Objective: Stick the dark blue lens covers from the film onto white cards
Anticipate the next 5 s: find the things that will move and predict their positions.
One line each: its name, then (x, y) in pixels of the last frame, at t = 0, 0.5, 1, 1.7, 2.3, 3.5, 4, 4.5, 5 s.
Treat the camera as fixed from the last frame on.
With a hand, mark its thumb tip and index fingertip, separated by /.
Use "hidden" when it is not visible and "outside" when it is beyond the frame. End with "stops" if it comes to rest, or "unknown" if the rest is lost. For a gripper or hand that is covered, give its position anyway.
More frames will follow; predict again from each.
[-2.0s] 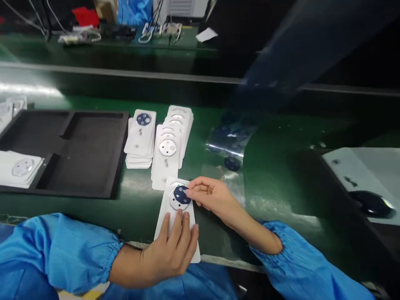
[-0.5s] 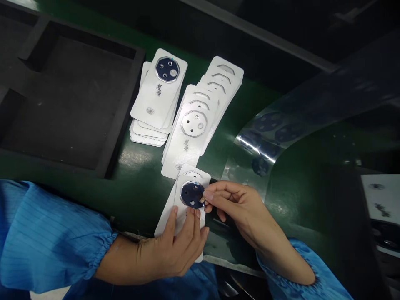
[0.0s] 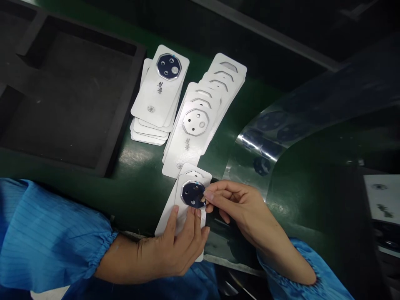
white phone-back card: (191, 210) (190, 211) (190, 210) (196, 235) (163, 87) (166, 80) stops
white phone-back card: (168, 212) (167, 211) (164, 213) (162, 198) (168, 197) (189, 199) (194, 206) (197, 214) (199, 215)
dark blue lens cover: (194, 194) (194, 194) (193, 193) (195, 204) (161, 52) (171, 58) stops
dark blue lens cover: (262, 166) (262, 166) (262, 166) (247, 143) (235, 124) (238, 136) (274, 187) (199, 194) (197, 194)
clear film strip with lens covers: (283, 121) (283, 121) (283, 121) outside (382, 17) (328, 69) (282, 104) stops
left hand: (197, 244)/(208, 227) (196, 244)/(209, 227) (196, 245)/(208, 227) (186, 261)/(210, 251) (155, 104)/(172, 87) (199, 244)/(216, 230) (201, 247)/(222, 236) (202, 252)/(219, 237) (203, 252)/(220, 237)
right hand: (203, 193)/(201, 195) (202, 192)/(201, 193) (200, 189)/(200, 193) (260, 153)/(251, 161) (253, 128)/(261, 110) (245, 137)/(243, 131) (327, 232)/(295, 215) (212, 196)/(208, 182) (208, 193)/(207, 192)

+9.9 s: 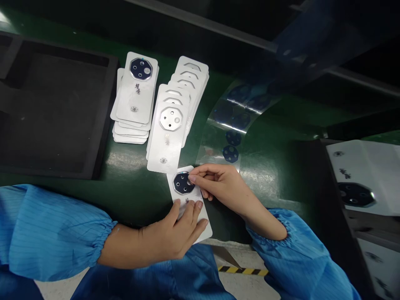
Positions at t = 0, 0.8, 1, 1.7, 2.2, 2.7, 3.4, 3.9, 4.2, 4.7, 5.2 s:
white phone-back card: (189, 204) (188, 204) (188, 204) (186, 202) (185, 239) (124, 73) (134, 97) stops
white phone-back card: (167, 137) (167, 137) (167, 137) (167, 137) (167, 137) (167, 137) (167, 137) (164, 143) (181, 203) (191, 210) (188, 211)
dark blue lens cover: (183, 183) (183, 183) (185, 180) (182, 181) (185, 214) (137, 35) (137, 73) stops
dark blue lens cover: (231, 153) (231, 153) (231, 153) (231, 153) (231, 153) hidden hidden (286, 146) (271, 145) (308, 122) (207, 204)
clear film strip with lens covers: (249, 96) (249, 96) (249, 96) (249, 96) (264, 65) (281, 20) (277, 49) (337, 40) (323, 44) (259, 83) (259, 83)
left hand: (192, 235)/(206, 219) (189, 235)/(206, 220) (187, 234)/(206, 220) (189, 231)/(205, 219) (186, 276)/(200, 262) (93, 111)/(121, 96) (191, 241)/(217, 220) (186, 219)/(201, 188) (185, 254)/(204, 240) (184, 229)/(196, 218) (185, 232)/(198, 218)
right hand: (188, 178)/(188, 179) (186, 179)/(188, 178) (181, 180)/(195, 178) (186, 171)/(191, 164) (244, 136)/(233, 124) (226, 147)/(219, 143) (232, 145)/(230, 144) (300, 144)/(279, 140) (280, 149)/(263, 133) (311, 133)/(307, 135) (203, 185)/(200, 179)

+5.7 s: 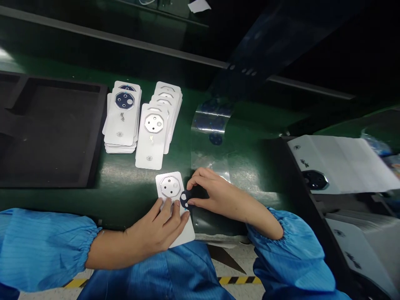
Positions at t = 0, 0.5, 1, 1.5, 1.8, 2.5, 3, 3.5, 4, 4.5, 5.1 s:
dark blue lens cover: (186, 199) (186, 200) (198, 175) (180, 178) (180, 180) (170, 184) (170, 184) (170, 185) (169, 185) (170, 184) (171, 169)
left hand: (175, 226)/(187, 214) (174, 221)/(188, 213) (175, 221)/(189, 214) (177, 230)/(185, 218) (176, 231)/(177, 222) stops
right hand: (190, 201)/(189, 193) (189, 192)/(185, 193) (206, 175)/(205, 173) (186, 174)/(187, 173) (184, 177)/(186, 182) (173, 186)/(179, 189) (179, 184)/(182, 192) (179, 188)/(183, 198) (176, 187)/(182, 196) (177, 185)/(183, 193) (173, 186)/(180, 181)

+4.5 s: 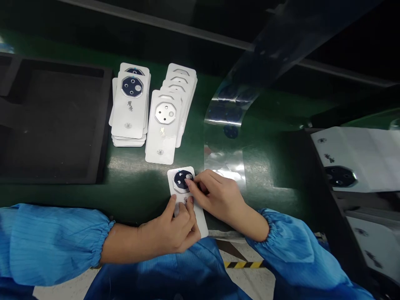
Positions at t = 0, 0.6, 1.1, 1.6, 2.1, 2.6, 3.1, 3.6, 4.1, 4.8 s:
white phone-back card: (188, 203) (187, 204) (188, 203) (187, 204) (189, 205) (188, 205) (187, 204) (186, 203) (198, 118) (130, 106)
dark blue lens cover: (183, 180) (186, 164) (183, 182) (184, 182) (182, 183) (183, 183) (182, 183) (181, 181) (206, 69) (132, 84)
clear film strip with lens covers: (236, 90) (236, 90) (236, 90) (236, 90) (236, 90) (236, 90) (236, 90) (236, 90) (284, 36) (277, 30)
left hand: (191, 224)/(190, 217) (191, 224)/(190, 218) (191, 226)/(190, 218) (191, 225)/(191, 218) (192, 227)/(192, 220) (192, 226)/(192, 219) (190, 226)/(191, 218) (187, 224)/(191, 216) (173, 148)/(201, 142) (175, 171)/(180, 147)
right hand: (190, 181)/(196, 189) (188, 183)/(195, 177) (190, 179)/(196, 186) (192, 181)/(195, 191) (192, 185)/(192, 193) (191, 186)/(192, 195) (188, 179)/(201, 191) (196, 160)/(195, 163) (234, 126)/(233, 108) (225, 128)/(226, 127)

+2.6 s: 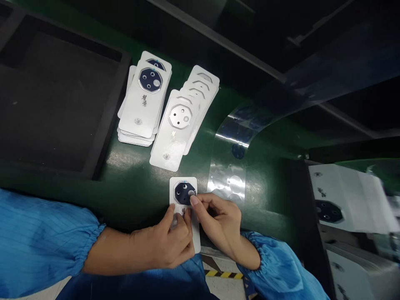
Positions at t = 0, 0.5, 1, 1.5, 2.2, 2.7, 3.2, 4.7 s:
white phone-back card: (184, 215) (183, 214) (183, 213) (235, 134) (146, 99) stops
white phone-back card: (173, 136) (173, 136) (173, 136) (175, 136) (178, 136) (176, 148) (182, 206) (181, 206)
dark blue lens cover: (185, 193) (183, 192) (182, 190) (260, 79) (154, 76) stops
dark blue lens cover: (238, 151) (238, 151) (238, 151) hidden hidden (284, 159) (207, 193) (187, 187)
clear film strip with lens covers: (251, 113) (251, 113) (251, 113) (317, 65) (295, 57) (313, 63) (260, 116) (260, 116)
left hand: (185, 238)/(187, 232) (183, 238)/(186, 230) (180, 235)/(186, 228) (197, 161)/(230, 161) (179, 179)/(190, 154) (190, 197)/(205, 171) (191, 254)/(202, 228) (189, 239)/(208, 230)
right hand: (193, 198)/(192, 207) (190, 189)/(200, 203) (201, 171)/(199, 173) (244, 143)/(247, 125) (235, 143)/(235, 142) (298, 143)/(264, 154) (212, 185)/(208, 183) (190, 183)/(193, 187)

